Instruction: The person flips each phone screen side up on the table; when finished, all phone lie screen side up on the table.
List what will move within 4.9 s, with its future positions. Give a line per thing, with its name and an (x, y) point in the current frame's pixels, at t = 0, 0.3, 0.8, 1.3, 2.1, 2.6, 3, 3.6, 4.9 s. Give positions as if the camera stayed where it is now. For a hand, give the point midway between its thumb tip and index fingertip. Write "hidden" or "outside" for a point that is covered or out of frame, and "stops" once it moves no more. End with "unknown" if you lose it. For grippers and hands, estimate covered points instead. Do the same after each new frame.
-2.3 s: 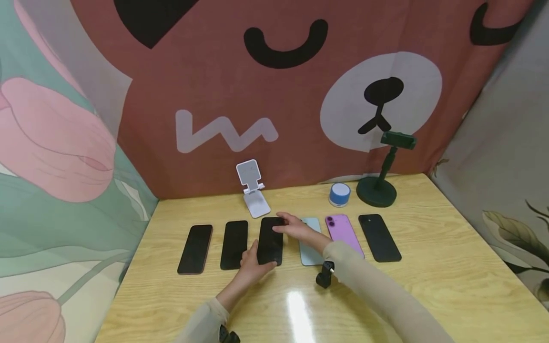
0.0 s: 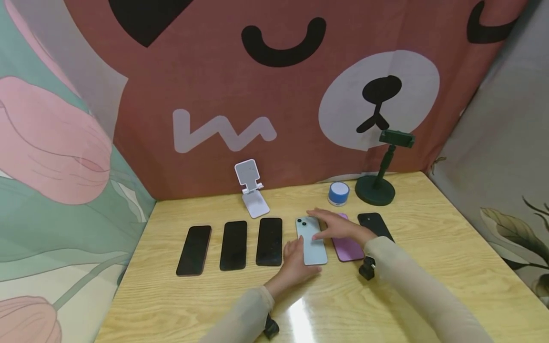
light blue smartphone: (311, 240) (311, 241) (312, 241) (312, 242) (311, 240) (308, 239) (308, 237) (307, 235) (306, 226)
left hand: (313, 253) (315, 256) (313, 253) (313, 252) (313, 250) (309, 248) (307, 245) (305, 244) (306, 231)
right hand: (312, 226) (313, 230) (313, 231) (313, 232) (311, 224) (310, 221) (312, 217) (314, 214) (311, 210)

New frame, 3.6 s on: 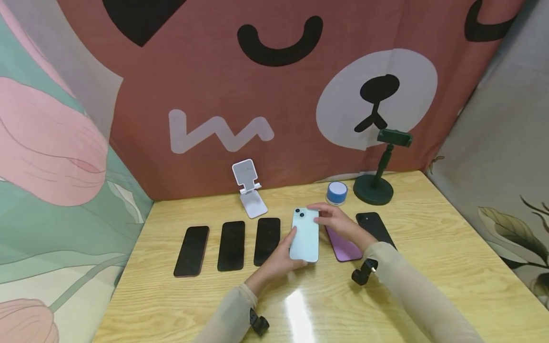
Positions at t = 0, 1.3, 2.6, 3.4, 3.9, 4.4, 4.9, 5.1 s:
left hand: (303, 244) (304, 231) (304, 237) (309, 249) (308, 251) (308, 250) (308, 249) (311, 243)

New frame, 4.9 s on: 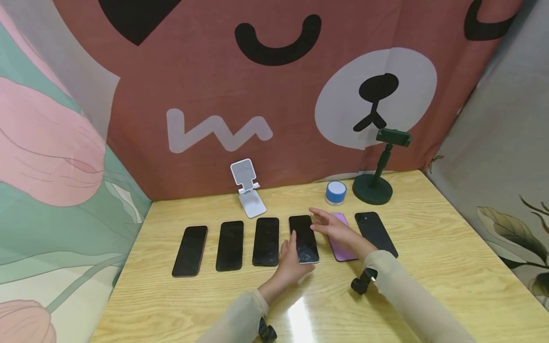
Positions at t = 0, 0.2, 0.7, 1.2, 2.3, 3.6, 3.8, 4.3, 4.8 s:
pink smartphone: (342, 241) (342, 241) (342, 241) (342, 237) (341, 236) (342, 234) stops
left hand: (306, 249) (310, 243) (335, 246) (345, 246) (344, 248) (342, 244) (342, 244) (348, 245) (353, 243)
right hand: (313, 218) (319, 213) (332, 216) (340, 220) (341, 225) (340, 216) (341, 216) (344, 215) (348, 210)

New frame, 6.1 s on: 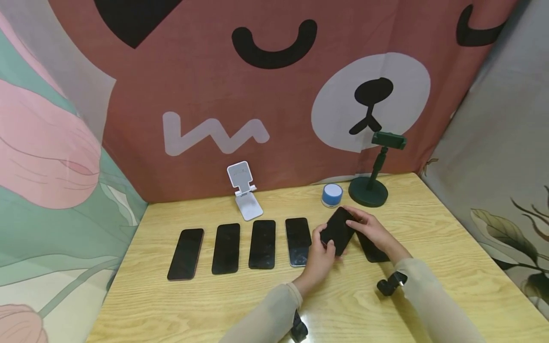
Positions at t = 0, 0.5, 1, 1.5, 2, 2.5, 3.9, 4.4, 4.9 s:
left hand: (333, 233) (333, 234) (338, 245) (344, 251) (341, 251) (341, 251) (339, 254) (346, 252) (370, 246)
right hand: (348, 213) (351, 214) (350, 215) (343, 215) (339, 217) (339, 218) (340, 219) (349, 211) (363, 211)

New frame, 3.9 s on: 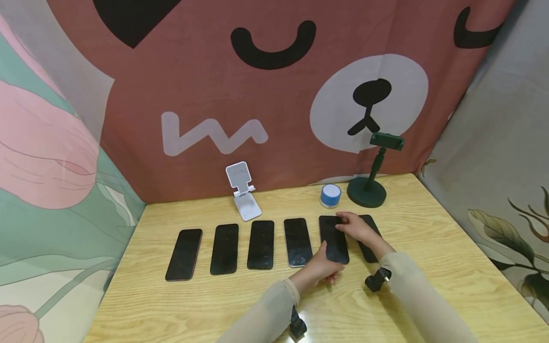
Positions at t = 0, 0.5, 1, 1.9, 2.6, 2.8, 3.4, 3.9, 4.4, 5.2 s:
black smartphone: (370, 243) (370, 243) (370, 243) (370, 238) (371, 238) (372, 238) (374, 238) (377, 235) (375, 231) (377, 226)
left hand: (338, 254) (344, 252) (368, 246) (377, 247) (375, 246) (375, 247) (380, 249) (379, 246) (377, 241) (376, 236)
right hand: (339, 220) (348, 212) (361, 212) (368, 215) (369, 217) (369, 216) (373, 217) (377, 213) (376, 207) (383, 201)

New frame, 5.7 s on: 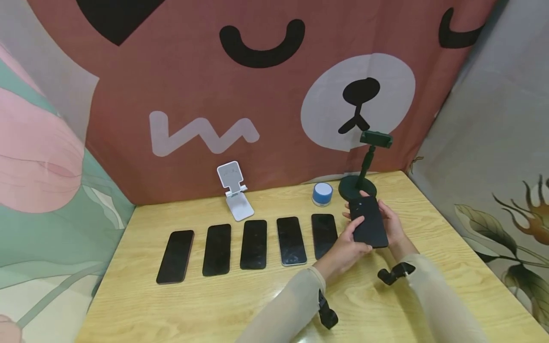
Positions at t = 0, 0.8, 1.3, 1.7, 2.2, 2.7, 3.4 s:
black smartphone: (368, 222) (366, 213) (367, 224) (364, 224) (368, 228) (367, 234) (365, 234)
left hand: (372, 232) (371, 221) (360, 223) (358, 226) (368, 235) (369, 244) (367, 244)
right hand: (371, 196) (370, 198) (371, 202) (369, 204) (369, 209) stops

